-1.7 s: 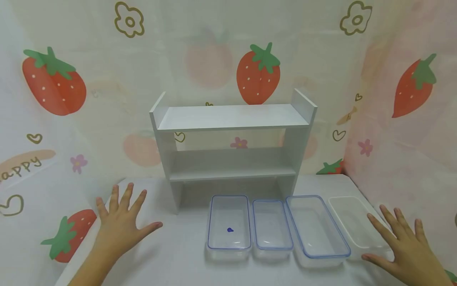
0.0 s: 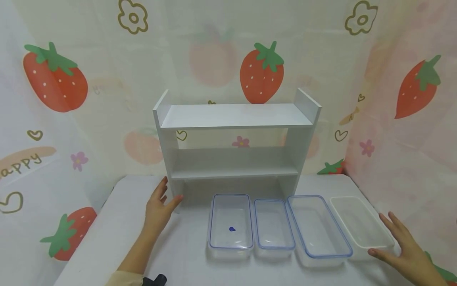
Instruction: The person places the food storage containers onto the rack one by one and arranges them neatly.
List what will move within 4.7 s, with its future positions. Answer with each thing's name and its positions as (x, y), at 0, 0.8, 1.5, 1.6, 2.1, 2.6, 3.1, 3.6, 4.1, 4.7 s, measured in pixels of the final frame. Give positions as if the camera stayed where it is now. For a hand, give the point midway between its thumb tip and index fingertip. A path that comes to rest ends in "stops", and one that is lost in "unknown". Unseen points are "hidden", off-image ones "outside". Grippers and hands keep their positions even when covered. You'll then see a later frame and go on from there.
clear container with white lid: (359, 225) (359, 225) (359, 225) (359, 225) (358, 225) (359, 225) (364, 220) (368, 210) (360, 205) (352, 197)
right hand: (362, 226) (358, 230) (355, 231) (355, 230) (356, 228) (358, 224) (366, 219) (371, 212) (365, 209) (358, 201)

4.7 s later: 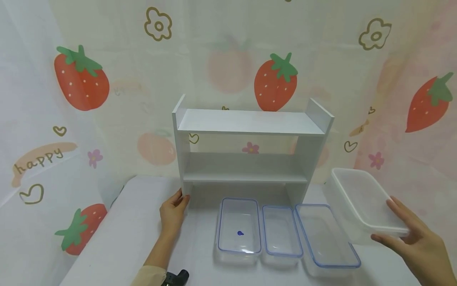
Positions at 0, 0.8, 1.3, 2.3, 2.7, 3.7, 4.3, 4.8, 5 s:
clear container with white lid: (363, 206) (350, 188) (339, 175) (313, 146) (298, 136) (262, 116) (248, 108) (232, 106) (226, 106)
right hand: (368, 211) (360, 194) (349, 182) (324, 152) (309, 140) (267, 118) (251, 108) (235, 105) (228, 104)

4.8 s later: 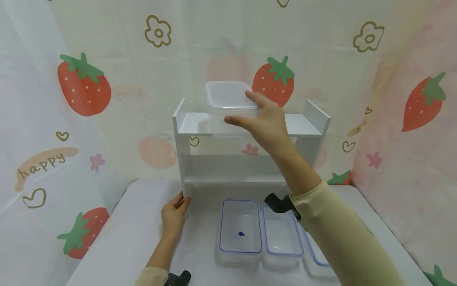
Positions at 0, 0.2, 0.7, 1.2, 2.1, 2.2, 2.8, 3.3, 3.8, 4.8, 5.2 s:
clear container with white lid: (231, 108) (224, 108) (212, 106) (208, 106) (208, 110) stops
right hand: (233, 107) (226, 106) (214, 105) (209, 105) (208, 107) (208, 107) (213, 110) (219, 120) (233, 135) (277, 175) (289, 187)

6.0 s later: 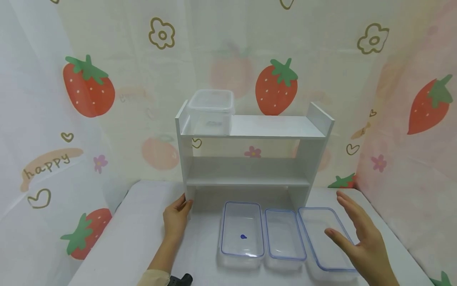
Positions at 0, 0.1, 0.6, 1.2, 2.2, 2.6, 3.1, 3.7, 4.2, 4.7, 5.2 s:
large clear container with blue-rimmed lid: (328, 241) (328, 241) (328, 241) (328, 241) (327, 240) (328, 240) (328, 240) (329, 239) (327, 234) (331, 230) (335, 226)
right hand: (323, 210) (323, 212) (329, 220) (332, 229) (329, 240) (329, 244) (330, 247) (332, 246) (334, 243) (338, 239) (339, 232)

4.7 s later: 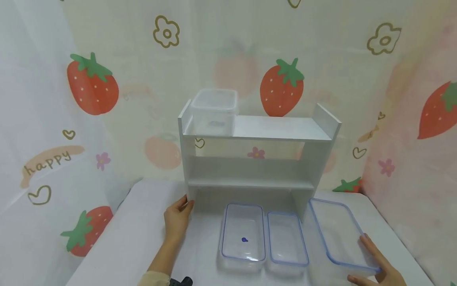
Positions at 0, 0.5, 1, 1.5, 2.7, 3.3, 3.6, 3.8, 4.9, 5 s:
large clear container with blue-rimmed lid: (341, 239) (342, 232) (342, 225) (340, 212) (336, 187) (337, 176) (337, 167) (336, 158) (314, 129) (312, 128)
right hand: (344, 246) (345, 239) (347, 232) (346, 220) (347, 199) (353, 188) (353, 179) (352, 169) (327, 135) (323, 132)

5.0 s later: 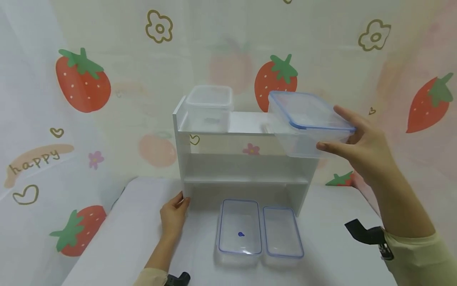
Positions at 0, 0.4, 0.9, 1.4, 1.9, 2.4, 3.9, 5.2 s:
large clear container with blue-rimmed lid: (306, 123) (300, 116) (296, 111) (291, 109) (290, 110) stops
right hand: (317, 127) (311, 119) (304, 112) (297, 109) (294, 109) (294, 111) (297, 113) (308, 141)

